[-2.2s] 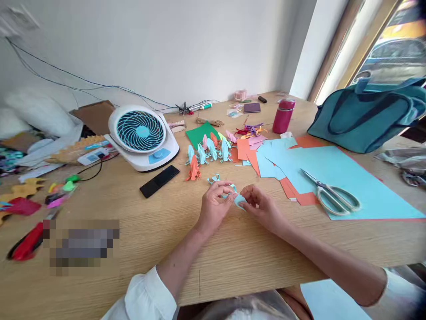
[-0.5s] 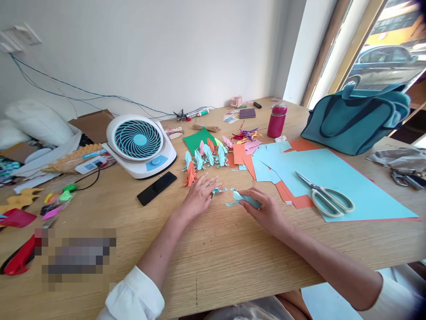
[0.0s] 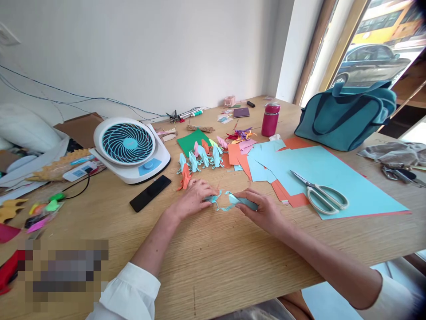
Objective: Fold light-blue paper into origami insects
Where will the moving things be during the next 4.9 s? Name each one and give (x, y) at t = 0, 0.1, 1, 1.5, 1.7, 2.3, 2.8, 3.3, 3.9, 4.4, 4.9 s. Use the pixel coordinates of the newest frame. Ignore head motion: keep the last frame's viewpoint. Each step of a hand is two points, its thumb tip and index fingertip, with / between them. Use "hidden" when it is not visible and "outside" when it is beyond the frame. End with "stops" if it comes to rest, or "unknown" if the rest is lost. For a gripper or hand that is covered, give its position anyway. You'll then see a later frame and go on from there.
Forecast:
light-blue origami insect tail section: (213, 198) (216, 198) (219, 200) (219, 198) (219, 198) (220, 198) (220, 198) (222, 198) (223, 199) stops
left hand: (212, 204)/(219, 197) (214, 204)/(221, 198) (221, 204)/(228, 198) (223, 204)/(228, 196) (224, 204)/(227, 196) (226, 205)/(228, 196) (225, 204)/(226, 195) (224, 204)/(228, 197) (225, 204)/(229, 197) stops

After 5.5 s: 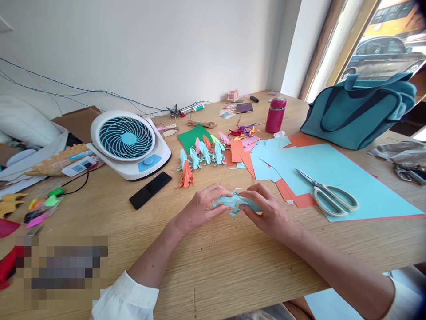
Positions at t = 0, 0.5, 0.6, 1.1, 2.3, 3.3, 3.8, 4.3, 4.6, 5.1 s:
light-blue origami insect head section: (247, 204) (250, 204) (250, 204) (249, 203) (252, 204) (251, 207) (254, 208) (256, 205) (255, 205) (253, 208)
light-blue origami insect tail section: (226, 202) (227, 202) (228, 202) (227, 200) (227, 201) (232, 207) (236, 209) (237, 206) (236, 205) (231, 207)
left hand: (231, 207)/(235, 197) (231, 208)/(236, 198) (231, 208)/(236, 198) (229, 205)/(234, 197) (233, 210)/(236, 196) (231, 212)/(241, 203) (232, 216)/(242, 204) (232, 214)/(242, 202) stops
right hand: (244, 207)/(238, 198) (243, 204)/(240, 203) (244, 204)/(241, 202) (242, 207)/(240, 200) (241, 208)/(241, 201) (249, 212)/(245, 201) (253, 214)/(252, 204) (249, 210)/(249, 197) (250, 211)/(249, 199) (248, 215)/(244, 202)

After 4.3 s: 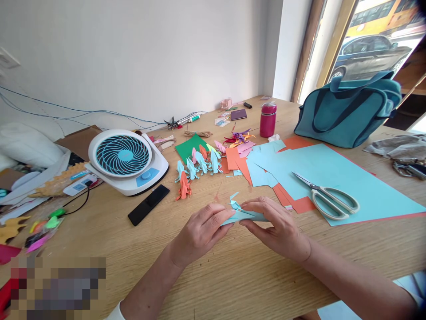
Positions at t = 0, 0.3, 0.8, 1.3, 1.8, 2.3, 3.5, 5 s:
right hand: (244, 221)/(242, 208) (244, 222)/(242, 211) (243, 226)/(237, 213) (244, 226)/(237, 217) (244, 225)/(239, 217) (245, 221)/(238, 214) (245, 213)/(243, 209) (246, 214)/(242, 213)

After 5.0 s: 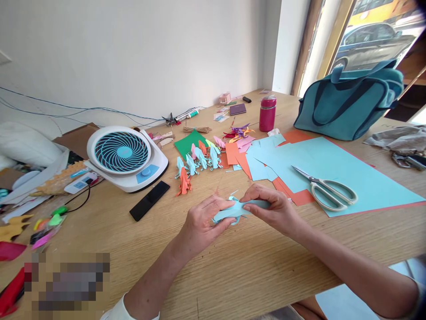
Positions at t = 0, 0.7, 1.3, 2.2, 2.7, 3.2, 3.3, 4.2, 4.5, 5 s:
light-blue origami insect head section: (254, 206) (255, 201) (253, 201) (243, 196) (248, 204) (242, 198) (242, 199) (232, 197) (226, 191) (243, 193)
light-blue origami insect tail section: (228, 212) (229, 207) (231, 212) (240, 217) (245, 221) (242, 220) (243, 221) (239, 217) (236, 211) (233, 210)
left hand: (233, 219)/(236, 206) (233, 214)/(234, 202) (241, 221)/(236, 207) (250, 221)/(238, 206) (252, 228)/(245, 215) (253, 228)/(240, 209) (253, 230)/(241, 209) (249, 223)/(238, 205) (241, 213)/(234, 202) (239, 216)/(231, 197)
right hand: (245, 207)/(242, 206) (248, 198)/(244, 192) (246, 199)/(248, 201) (246, 190)/(245, 192) (244, 191)/(253, 202) (238, 201)/(250, 208) (238, 200)/(250, 208) (240, 194)/(237, 195) (241, 194)/(240, 196) (239, 200)/(238, 200)

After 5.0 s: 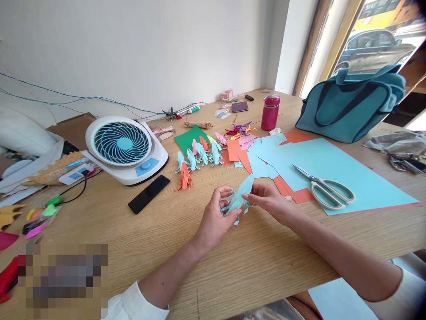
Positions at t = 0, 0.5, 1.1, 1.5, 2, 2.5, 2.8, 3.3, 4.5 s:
light-blue origami insect head section: (246, 188) (250, 188) (258, 193) (258, 196) (258, 198) (259, 197) (260, 199) (265, 204) (257, 195)
left hand: (240, 211)/(232, 193) (238, 212)/(233, 199) (237, 210)/(236, 200) (239, 212)/(236, 201) (236, 212)/(237, 204) (238, 212)/(237, 202) (239, 213)/(236, 204) (241, 215)/(240, 208) (237, 214)/(236, 205)
right hand: (242, 195)/(239, 195) (246, 196)/(242, 192) (246, 206)/(243, 195) (246, 210)/(242, 197) (244, 212)/(241, 201) (245, 208)/(242, 200) (246, 212)/(242, 205) (248, 217)/(244, 206) (250, 200)/(242, 202)

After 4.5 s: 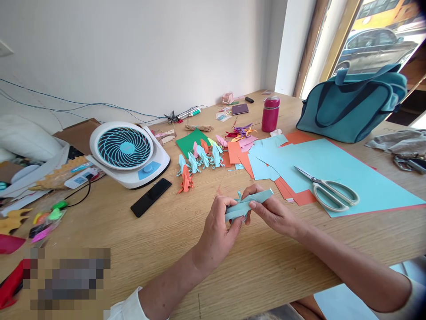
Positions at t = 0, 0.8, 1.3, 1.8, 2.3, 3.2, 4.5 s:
light-blue origami insect head section: (258, 197) (254, 196) (256, 198) (256, 196) (249, 190) (234, 189) (226, 196)
left hand: (238, 217)/(237, 208) (241, 214)/(233, 206) (239, 215)/(235, 207) (234, 213)/(233, 201) (238, 208)/(235, 197) (230, 206)/(222, 200) (222, 215)/(226, 214)
right hand: (250, 203)/(243, 205) (244, 214)/(241, 199) (244, 211)/(242, 201) (246, 203)/(239, 201) (246, 192)/(247, 198) (248, 187)/(247, 187) (243, 209)/(252, 214)

